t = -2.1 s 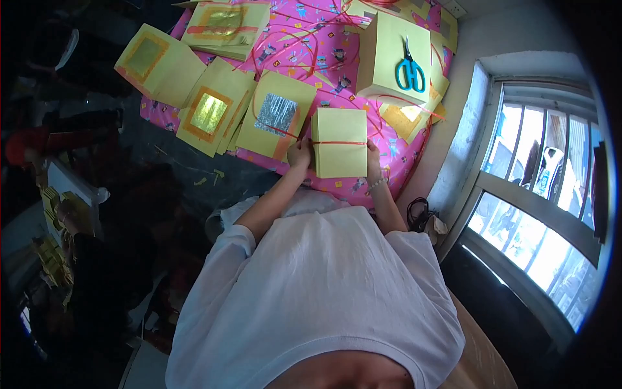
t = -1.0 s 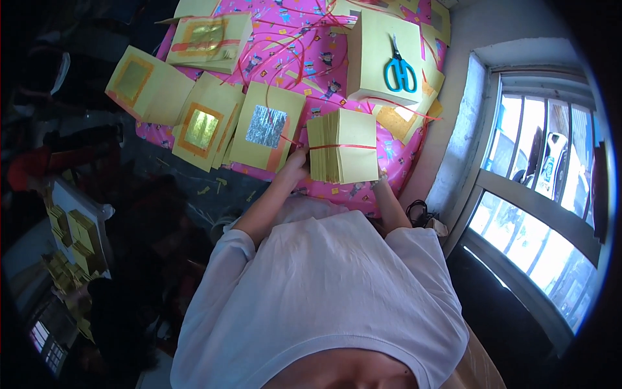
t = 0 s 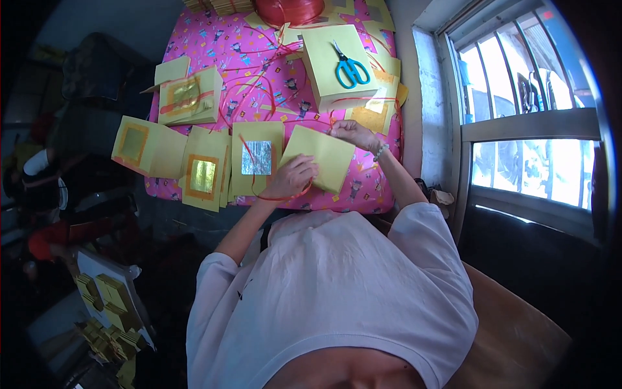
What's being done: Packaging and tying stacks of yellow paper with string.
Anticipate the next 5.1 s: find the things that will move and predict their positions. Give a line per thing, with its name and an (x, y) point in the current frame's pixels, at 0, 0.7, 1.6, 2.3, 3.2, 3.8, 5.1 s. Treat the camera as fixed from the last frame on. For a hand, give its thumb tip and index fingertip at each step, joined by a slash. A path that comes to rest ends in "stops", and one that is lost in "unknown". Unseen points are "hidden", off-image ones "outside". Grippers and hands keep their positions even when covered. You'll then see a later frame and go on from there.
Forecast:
bundle of folded yellow paper: (319, 159) (324, 169) (332, 164) (331, 166) (328, 166) (330, 167) (319, 166)
red plastic string: (301, 191) (323, 157) (322, 176) (335, 151) (332, 151) (338, 151) (327, 162)
left hand: (311, 175)/(315, 172) (324, 158)/(322, 161) (334, 158)/(331, 165) (334, 155)/(333, 154) (332, 153)/(330, 154) (333, 153)/(332, 152) (318, 180)/(319, 175)
right hand: (332, 131)/(329, 134) (332, 157)/(336, 154) (309, 197)/(307, 193) (332, 149)/(336, 144) (330, 147)/(334, 145) (339, 147)/(344, 149) (338, 150)/(341, 150)

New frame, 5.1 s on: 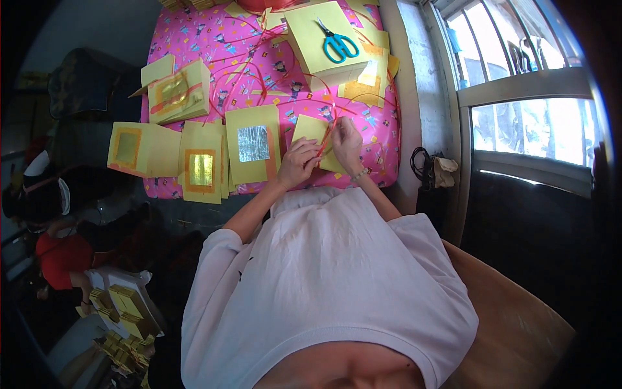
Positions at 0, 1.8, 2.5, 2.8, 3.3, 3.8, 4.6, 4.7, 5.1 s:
bundle of folded yellow paper: (318, 144) (321, 146) (327, 142) (326, 133) (321, 153) (320, 150) stops
red plastic string: (326, 139) (321, 146) (332, 139) (327, 131) (322, 152) (321, 148) (352, 153) (354, 156) (347, 166)
left hand: (318, 158)/(319, 154) (292, 129)/(289, 131) (285, 111)/(291, 115) (279, 112)/(284, 116) (280, 145)/(283, 146) (310, 146)/(310, 146) (349, 153)/(348, 153) (351, 153)/(350, 153) (345, 155)/(350, 153)
right hand: (336, 127)/(338, 126) (350, 147)/(349, 153) (364, 138)/(362, 140) (365, 134)/(364, 133) (358, 153)/(358, 153) (360, 159)/(362, 156) (359, 157)/(361, 156) (358, 161)/(359, 161) (357, 151)/(353, 146)

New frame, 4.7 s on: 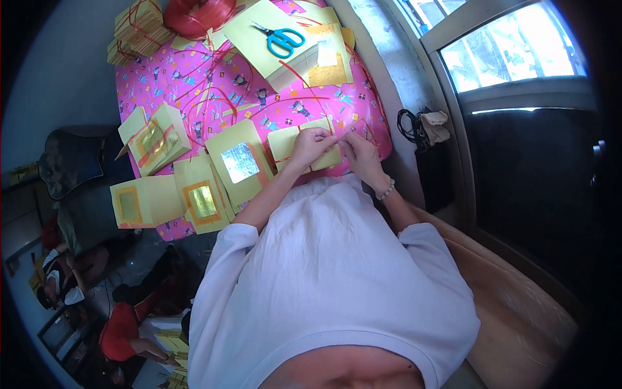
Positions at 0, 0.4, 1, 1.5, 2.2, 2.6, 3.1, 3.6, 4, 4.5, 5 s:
red plastic string: (338, 141) (335, 153) (336, 148) (335, 147) (316, 147) (321, 144) (332, 137) (335, 135) (332, 138) (333, 143) (333, 137)
left hand: (334, 139)/(334, 139) (329, 143)/(333, 140) (332, 141)/(336, 136) (331, 142)/(334, 139) (313, 145)/(318, 143) (324, 139)/(327, 139) (332, 133)/(329, 136) stops
right hand: (343, 145)/(345, 144) (340, 135)/(334, 132) (338, 137)/(334, 138) (347, 134)/(354, 133) (345, 137)/(350, 146) (340, 136)/(348, 147) (348, 141)/(355, 142) (340, 127)/(346, 127) (341, 143)/(343, 146) (337, 131)/(331, 128) (346, 133)/(344, 128)

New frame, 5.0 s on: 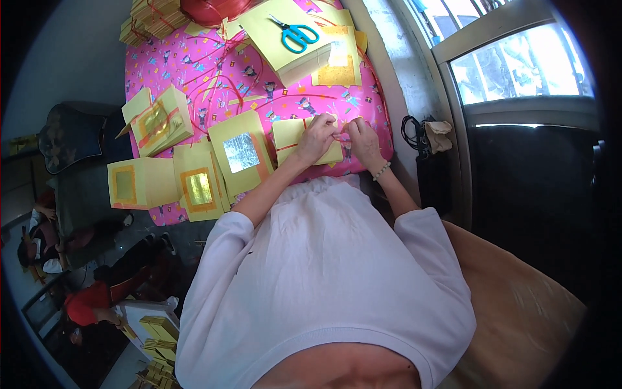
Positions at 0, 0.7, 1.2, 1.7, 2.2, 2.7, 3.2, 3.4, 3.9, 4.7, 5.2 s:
red plastic string: (336, 136) (325, 142) (299, 148) (311, 145) (315, 140) (307, 139) stops
left hand: (337, 136)/(336, 133) (311, 146)/(306, 131) (295, 159)/(277, 141) (298, 158)/(280, 142) (282, 143)/(278, 129) (275, 120)/(282, 128) (281, 118)/(272, 112) (282, 118)/(275, 113) (281, 121)/(276, 117) (278, 118)/(280, 118) (285, 126)/(277, 119)
right hand: (349, 133)/(348, 128) (351, 132)/(350, 127) (292, 149)/(294, 141) (312, 127)/(312, 119) (345, 126)/(330, 127) (339, 124)/(329, 145) (326, 117)/(334, 109) (328, 116)/(332, 109) (326, 116)/(332, 111) (328, 113)/(326, 115) (327, 122)/(332, 111)

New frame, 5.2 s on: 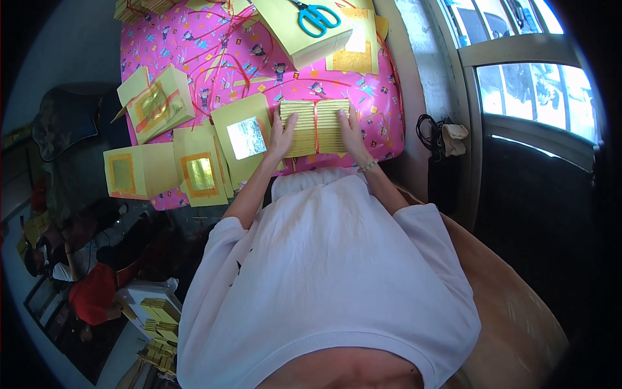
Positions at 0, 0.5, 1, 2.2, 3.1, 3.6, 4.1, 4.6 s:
left hand: (295, 113)/(285, 104) (286, 114)/(282, 108) (263, 107)/(284, 105) (273, 101)/(295, 108) (290, 108)/(280, 98) (291, 106)/(281, 97) (293, 103)/(291, 108) (299, 108)/(290, 106)
right hand: (340, 111)/(344, 99) (348, 110)/(333, 113) (355, 96)/(343, 93) (364, 99)/(343, 105) (345, 98)/(344, 92) (341, 99)/(346, 90) (335, 105)/(341, 98) (343, 107)/(346, 99)

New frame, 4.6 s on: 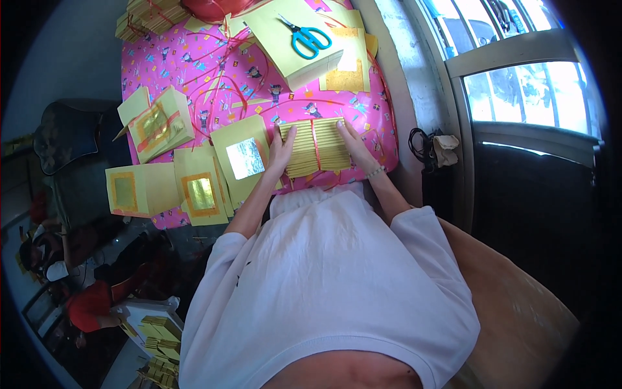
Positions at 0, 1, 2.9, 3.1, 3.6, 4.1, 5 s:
bundle of folded yellow paper: (314, 146) (312, 145) (193, 56) (194, 44) (189, 46) (189, 46) hidden
red plastic string: (315, 146) (313, 145) (191, 55) (193, 44) (185, 42) (185, 42) hidden
left hand: (295, 129)/(286, 127) (293, 135)/(284, 133) (179, 69)/(176, 68) (185, 50)/(178, 49) (178, 61)/(158, 61) (266, 195)/(260, 180) (262, 192)/(257, 185)
right hand: (336, 126)/(340, 118) (330, 138)/(338, 134) (218, 58)/(231, 40) (215, 45)/(231, 28) (219, 72)/(221, 57) (373, 143)/(371, 139) (280, 185)/(280, 179)

